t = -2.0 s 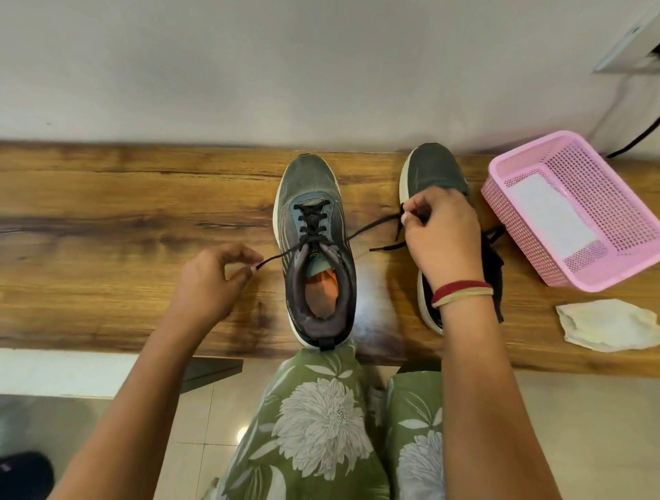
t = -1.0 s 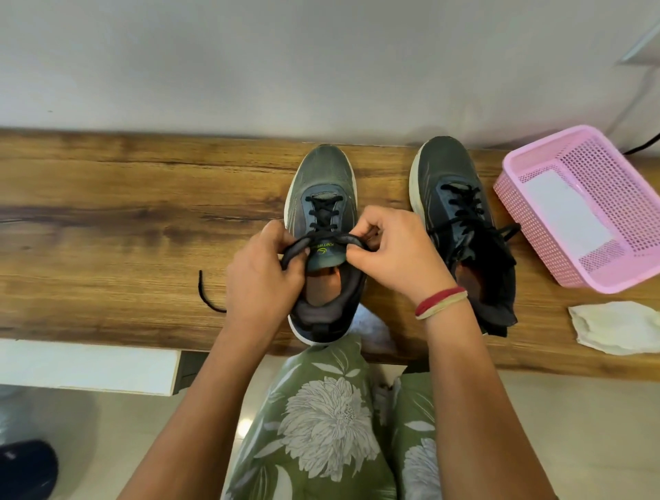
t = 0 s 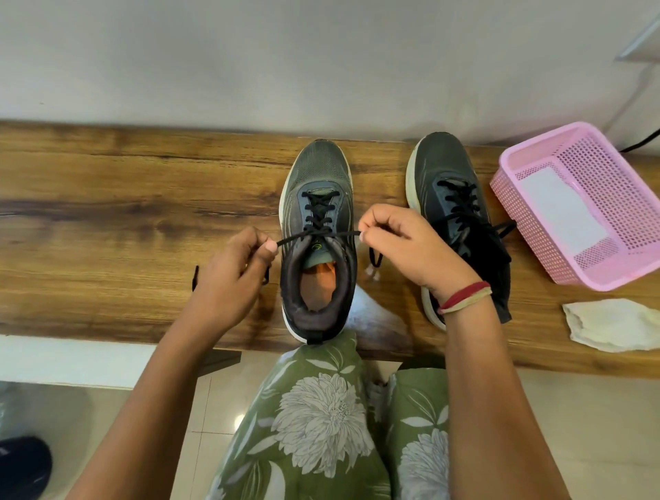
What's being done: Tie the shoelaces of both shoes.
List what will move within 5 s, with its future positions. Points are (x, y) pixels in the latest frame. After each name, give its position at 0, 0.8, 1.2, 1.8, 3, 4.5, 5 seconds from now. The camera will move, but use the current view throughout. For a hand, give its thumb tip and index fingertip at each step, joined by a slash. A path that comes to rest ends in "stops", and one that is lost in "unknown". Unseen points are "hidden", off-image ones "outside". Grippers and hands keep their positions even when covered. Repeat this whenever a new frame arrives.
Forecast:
left hand: (279, 240)/(272, 260) (306, 208)/(310, 197) (312, 207)/(321, 195) (337, 212)/(319, 201) (310, 209)/(321, 191) (300, 243)/(294, 194) (282, 249)/(280, 189)
right hand: (360, 232)/(365, 245) (330, 205)/(324, 187) (324, 206)/(333, 192) (335, 200)/(321, 196) (319, 201)/(328, 201) (331, 241)/(346, 202) (339, 246)/(344, 225)

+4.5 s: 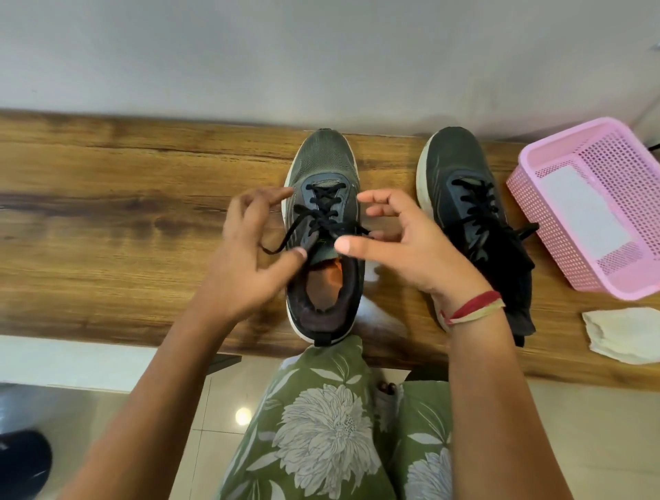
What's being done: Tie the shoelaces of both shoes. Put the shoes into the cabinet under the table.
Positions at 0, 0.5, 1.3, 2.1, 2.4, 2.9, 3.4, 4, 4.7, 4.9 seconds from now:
grey sneaker with black laces: (324, 235) (317, 233) (323, 237) (334, 239) (332, 256) (330, 270) (334, 225) (325, 221) (229, 474) outside
grey sneaker with black laces: (477, 231) (477, 231) (477, 231) (421, 239) (428, 271) (430, 269) (421, 225) (412, 230) outside outside
left hand: (302, 246)/(297, 193) (283, 251)/(282, 186) (311, 251)/(293, 200) (336, 277)/(310, 249) (348, 314)/(329, 272) (361, 369)/(355, 292) (362, 331)/(347, 289) (328, 313)/(327, 279) outside/(256, 481) outside
right hand: (336, 245)/(352, 202) (343, 248)/(349, 226) (388, 209)/(413, 179) (435, 297)/(438, 270) (458, 289)/(481, 254) (415, 369)/(419, 306) (400, 324)/(405, 289) (389, 327)/(395, 296) outside outside

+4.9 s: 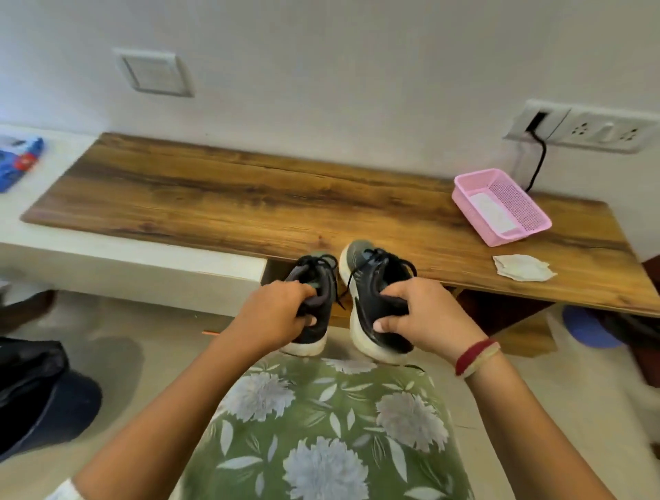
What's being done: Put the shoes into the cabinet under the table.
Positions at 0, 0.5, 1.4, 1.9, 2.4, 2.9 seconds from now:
grey sneaker with black laces: (311, 296) (293, 324) (304, 297) (305, 292) (308, 291) (311, 285)
grey sneaker with black laces: (376, 296) (347, 336) (335, 298) (338, 292) (337, 293) (336, 287)
left hand: (313, 314)/(316, 299) (295, 339)/(298, 327) (301, 319)/(305, 311) (298, 311)/(302, 305) (302, 310)/(305, 295) (306, 303)/(305, 281)
right hand: (371, 323)/(372, 308) (340, 347)/(340, 330) (334, 324)/(329, 316) (338, 315)/(333, 308) (334, 303)/(345, 309) (344, 286)/(345, 297)

